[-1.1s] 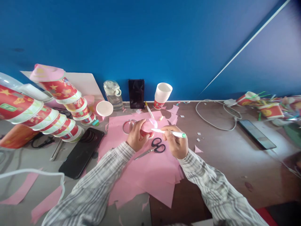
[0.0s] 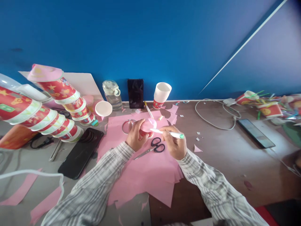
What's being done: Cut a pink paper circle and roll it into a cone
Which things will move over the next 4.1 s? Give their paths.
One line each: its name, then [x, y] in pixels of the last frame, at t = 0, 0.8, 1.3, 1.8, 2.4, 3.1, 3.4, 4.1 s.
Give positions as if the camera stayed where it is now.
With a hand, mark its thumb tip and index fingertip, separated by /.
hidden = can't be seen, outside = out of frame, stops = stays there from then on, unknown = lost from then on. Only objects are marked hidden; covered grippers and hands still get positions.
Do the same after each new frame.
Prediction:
white marker with green end: [168, 133] [167, 123] [164, 127] [164, 128] [164, 129] [165, 129] [165, 130] [164, 132]
left hand: [147, 133]/[144, 120] [146, 133]/[144, 120] [149, 135]/[141, 118] [147, 133]/[139, 117] stops
right hand: [160, 130]/[157, 132] [162, 126]/[161, 118] [159, 127]/[157, 121] [160, 128]/[158, 122] [160, 130]/[158, 124] [161, 132]/[159, 126] [159, 133]/[160, 125] [158, 134]/[157, 126]

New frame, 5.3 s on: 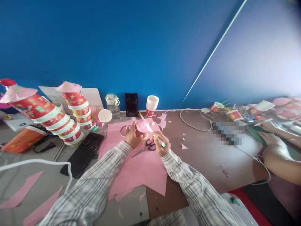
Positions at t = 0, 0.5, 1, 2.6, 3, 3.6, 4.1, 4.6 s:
right hand: [153, 135]/[148, 135] [152, 135]/[149, 132] [149, 136]/[148, 135] [155, 132]/[154, 135] [154, 134]/[152, 135] stops

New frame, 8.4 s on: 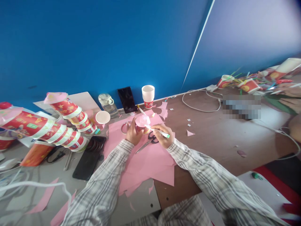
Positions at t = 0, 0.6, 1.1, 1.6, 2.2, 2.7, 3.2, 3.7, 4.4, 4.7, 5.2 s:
red paper cup with pink cone top: [142, 123] [142, 123] [142, 123] [142, 123] [142, 123] [142, 123] [140, 128] [137, 134] stops
white marker with green end: [159, 131] [160, 131] [162, 128] [162, 131] [163, 127] [159, 124] [155, 118] [154, 119] [157, 123] [157, 122] [157, 117]
right hand: [147, 131]/[151, 131] [151, 129]/[147, 131] [153, 127]/[147, 124] [154, 127]/[151, 130] [152, 126]/[148, 122] [155, 125]/[149, 121] [152, 130]/[148, 123] [151, 131]/[147, 125] [158, 125]/[151, 123] [158, 125]/[152, 123] [157, 120]/[152, 118]

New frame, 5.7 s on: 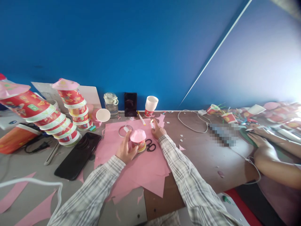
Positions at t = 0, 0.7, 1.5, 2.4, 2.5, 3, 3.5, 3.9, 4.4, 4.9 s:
white marker with green end: [152, 124] [151, 123] [144, 118] [145, 120] [145, 121] [147, 123] stops
white marker with yellow end: [141, 118] [141, 118] [141, 118] [145, 119] [151, 123] [161, 142] [160, 156] [158, 153] stops
right hand: [153, 129]/[153, 119] [151, 128]/[150, 120] [145, 121]/[144, 119] [147, 122]/[147, 121] [150, 124]/[149, 122] [154, 148]/[156, 138] [155, 153]/[146, 146] [151, 150]/[145, 145] stops

